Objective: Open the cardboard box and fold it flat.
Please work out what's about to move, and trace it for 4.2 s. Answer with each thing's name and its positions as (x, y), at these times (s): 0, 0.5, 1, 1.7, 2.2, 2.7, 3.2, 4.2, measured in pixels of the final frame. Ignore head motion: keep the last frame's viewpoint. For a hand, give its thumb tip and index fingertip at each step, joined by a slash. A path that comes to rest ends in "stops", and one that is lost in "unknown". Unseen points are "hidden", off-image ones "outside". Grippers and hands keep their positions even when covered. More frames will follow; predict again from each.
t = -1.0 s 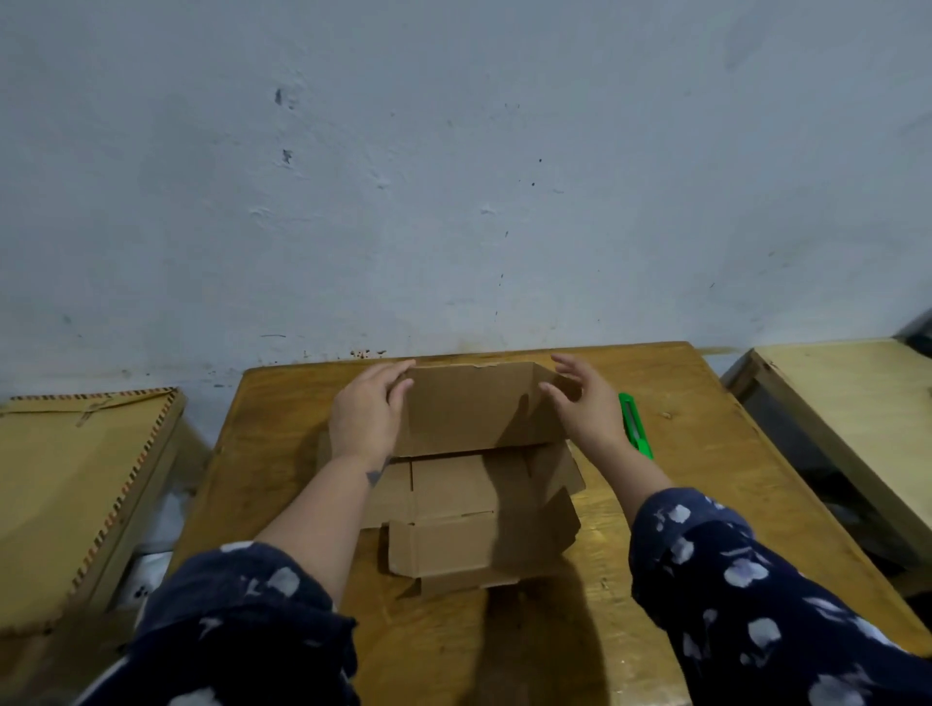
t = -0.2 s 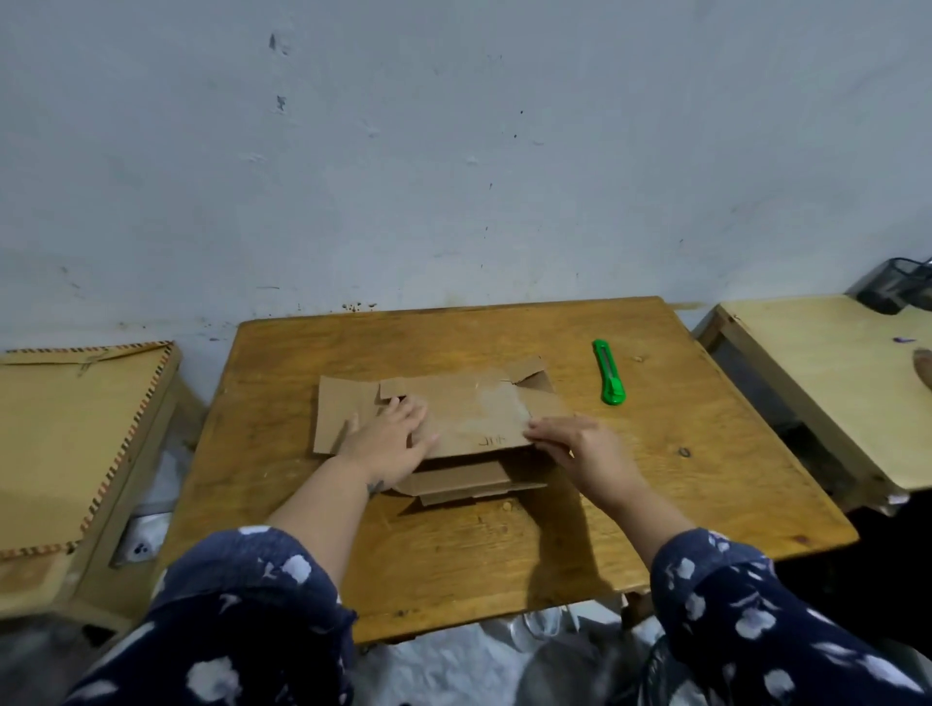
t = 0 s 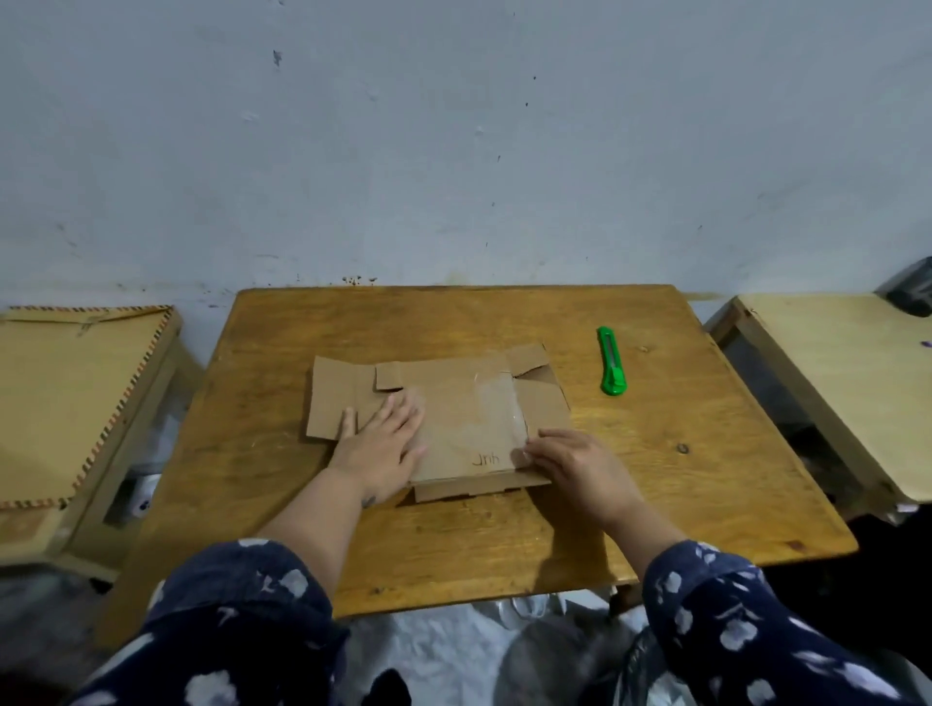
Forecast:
brown cardboard box: (454, 419) (456, 413) (457, 412) (433, 411) (428, 403) (420, 399) (429, 394) (471, 391)
left hand: (423, 440)/(422, 401) (409, 428)/(423, 406) (430, 443)/(401, 397) (427, 440)/(403, 396) (345, 406)/(302, 382) (346, 385)/(336, 359) (395, 363)/(385, 335) (482, 384)/(470, 363)
right hand: (537, 465)/(524, 449) (527, 450)/(535, 410) (550, 409)/(572, 382) (452, 426)/(478, 381) (450, 412)/(479, 370) (449, 409)/(475, 368) (454, 407)/(479, 367) (493, 393)/(504, 359)

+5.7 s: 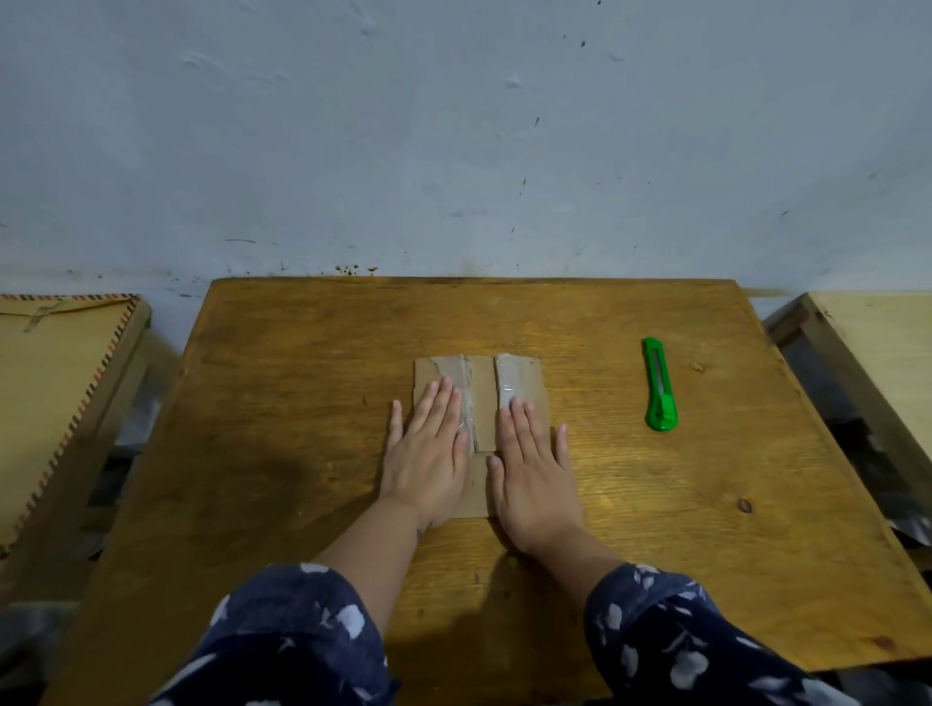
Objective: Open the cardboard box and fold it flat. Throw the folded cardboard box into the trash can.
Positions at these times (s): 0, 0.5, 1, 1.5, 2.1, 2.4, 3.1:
brown cardboard box: (482, 432) (481, 431) (480, 432) (493, 440) outside outside outside
left hand: (463, 424)/(456, 381) (467, 425)/(457, 379) (466, 426)/(459, 381) (467, 435)/(452, 395) (877, 705)/(858, 633) outside outside
right hand: (494, 454)/(506, 402) (492, 455)/(507, 409) (492, 456)/(508, 410) (530, 444)/(526, 413) outside outside outside

